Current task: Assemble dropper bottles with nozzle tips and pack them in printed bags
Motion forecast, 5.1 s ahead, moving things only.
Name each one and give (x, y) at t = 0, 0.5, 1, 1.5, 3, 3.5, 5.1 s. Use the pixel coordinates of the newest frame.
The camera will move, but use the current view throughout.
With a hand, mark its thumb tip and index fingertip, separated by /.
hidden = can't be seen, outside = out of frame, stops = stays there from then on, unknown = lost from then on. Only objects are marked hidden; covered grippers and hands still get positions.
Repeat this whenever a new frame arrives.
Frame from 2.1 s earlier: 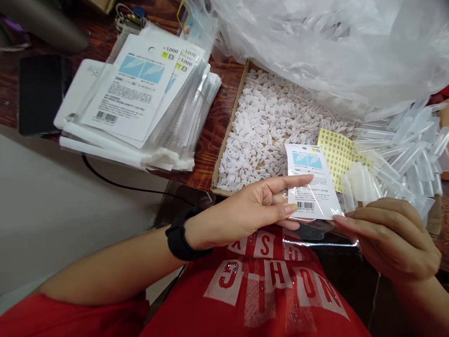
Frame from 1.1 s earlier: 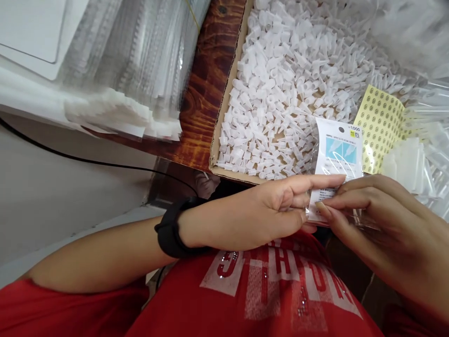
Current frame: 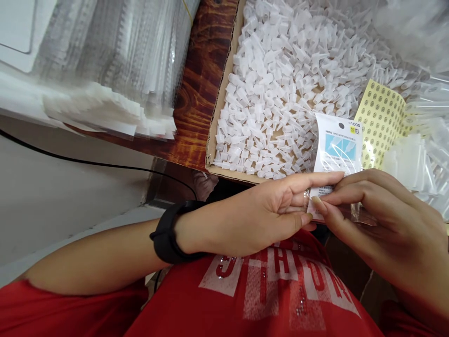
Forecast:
clear packaging bag with printed card: (337, 167) (336, 168) (332, 178) (338, 191) (336, 200) (331, 191) (331, 175)
left hand: (330, 214)/(344, 177) (324, 207)/(342, 178) (326, 200)/(348, 183) (331, 210)/(352, 210) (322, 225)/(346, 214) (321, 218)/(331, 182) (302, 214)/(328, 177)
right hand: (323, 204)/(324, 210) (322, 206)/(325, 210) (326, 230)/(319, 231) (335, 248)/(321, 246) (326, 265)/(324, 270) (338, 275)/(322, 277) (332, 249)/(321, 244)

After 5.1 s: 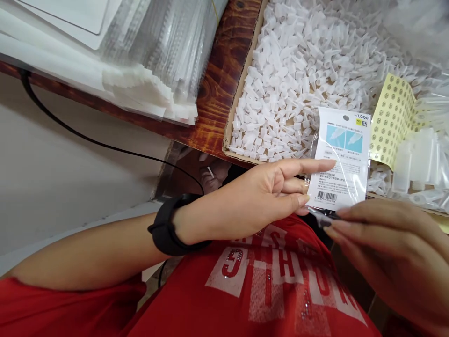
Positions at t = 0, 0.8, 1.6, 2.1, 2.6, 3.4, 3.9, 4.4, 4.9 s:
clear packaging bag with printed card: (341, 161) (332, 154) (352, 167) (349, 165) (345, 164) stops
left hand: (312, 199)/(338, 165) (309, 183)/(326, 171) (317, 206)/(342, 175) (325, 215)/(338, 173) (324, 208)/(339, 172) (326, 209)/(340, 171) (327, 211)/(339, 173) (324, 197)/(339, 172) (329, 199)/(330, 162)

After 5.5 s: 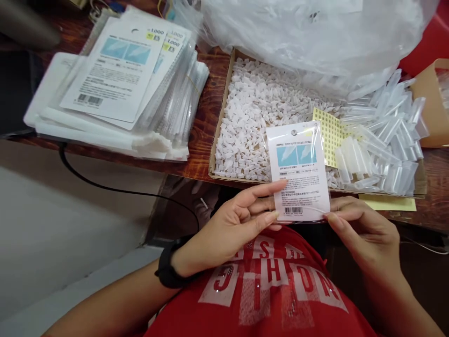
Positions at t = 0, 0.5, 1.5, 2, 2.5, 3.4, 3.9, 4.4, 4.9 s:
clear packaging bag with printed card: (298, 173) (309, 253) (313, 254) (313, 251) (353, 170) (328, 201) hidden hidden hidden
left hand: (279, 212)/(286, 184) (336, 238)/(315, 240) (335, 248)/(306, 272) (335, 247)/(313, 268) (357, 242)/(336, 230) (361, 258)/(338, 214) (333, 272)/(334, 238) (297, 48)/(288, 66) (303, 40)/(301, 25)
right hand: (327, 219)/(329, 227) (352, 276)/(346, 273) (344, 250)/(346, 254) (337, 246)/(331, 240) (402, 210)/(385, 224) (367, 243)/(366, 235) unknown

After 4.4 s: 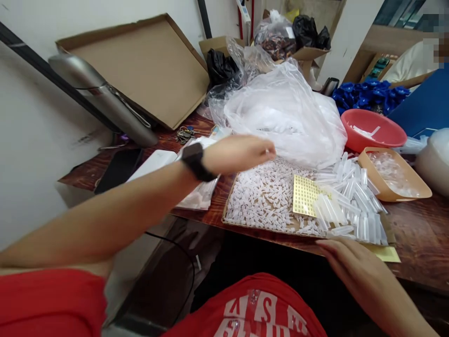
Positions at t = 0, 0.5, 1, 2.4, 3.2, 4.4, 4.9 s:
small translucent dropper bottle: hidden hidden hidden hidden (297, 227) (275, 209) (252, 201)
small translucent dropper bottle: hidden hidden hidden hidden hidden (313, 208) (262, 202)
large translucent plastic bag of bottles: (284, 114) (284, 114) (282, 111) (285, 113) (280, 129) stops
left hand: (273, 157)/(272, 159) (285, 139)/(283, 132) (281, 142)/(283, 142) (286, 115)/(292, 109) (303, 231)/(306, 230) (291, 201)/(297, 197) (260, 189)/(269, 189)
right hand: (330, 258)/(321, 247) (278, 210)/(268, 207) (278, 208)/(266, 205) (296, 221)/(289, 213) (311, 224)/(309, 222) (307, 215)/(307, 198) (286, 221)/(282, 216)

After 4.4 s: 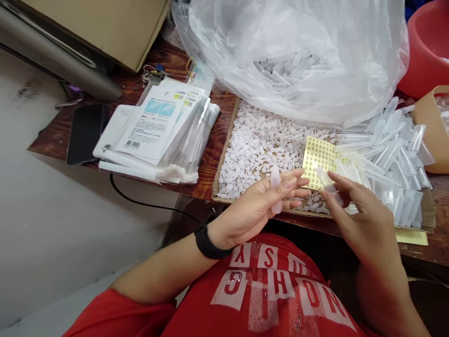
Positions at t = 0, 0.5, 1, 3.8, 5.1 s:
small translucent dropper bottle: (276, 190) (246, 177) (239, 182) (294, 214) hidden
small translucent dropper bottle: (330, 187) (260, 178) (250, 178) hidden (311, 231)
left hand: (300, 181)/(310, 174) (258, 161)/(269, 160) (260, 175)/(263, 184) (309, 227)/(298, 226) (308, 237)/(302, 226)
right hand: (320, 196)/(324, 173) (291, 201)/(286, 194) (288, 197)/(273, 185) (444, 134)/(427, 120) (321, 236)/(314, 210)

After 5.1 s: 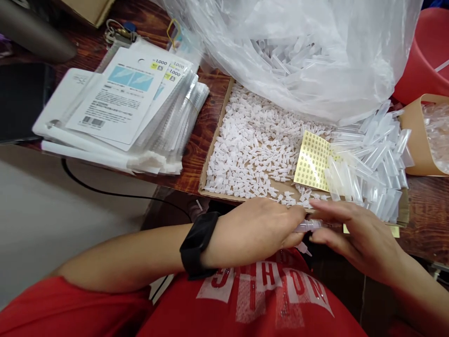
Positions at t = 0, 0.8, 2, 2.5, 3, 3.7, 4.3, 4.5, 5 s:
small translucent dropper bottle: hidden hidden (293, 198) (288, 201) (297, 193) (291, 197) (288, 214) (288, 216) (296, 226)
small translucent dropper bottle: (303, 227) (306, 235) (295, 222) (291, 221) (306, 207) (299, 210) hidden hidden hidden
white nozzle tip: hidden hidden (304, 185) (299, 189) (304, 176) (299, 182) (309, 209) (310, 213) (317, 228)
white nozzle tip: (318, 225) (324, 235) (314, 194) (310, 195) (314, 181) (309, 187) hidden hidden hidden
clear pointed bottle cap: hidden hidden hidden hidden hidden (321, 204) (330, 218) (330, 222) (323, 229)
left hand: (301, 234)/(294, 223) (303, 241)/(289, 236) (321, 205)/(328, 214) (316, 210)/(318, 214) (329, 195)/(327, 201) (323, 201)/(320, 205) (321, 228)/(307, 224) (320, 232)/(309, 222) (299, 226)/(310, 218)
right hand: (316, 234)/(311, 208) (314, 245)/(323, 236) unknown

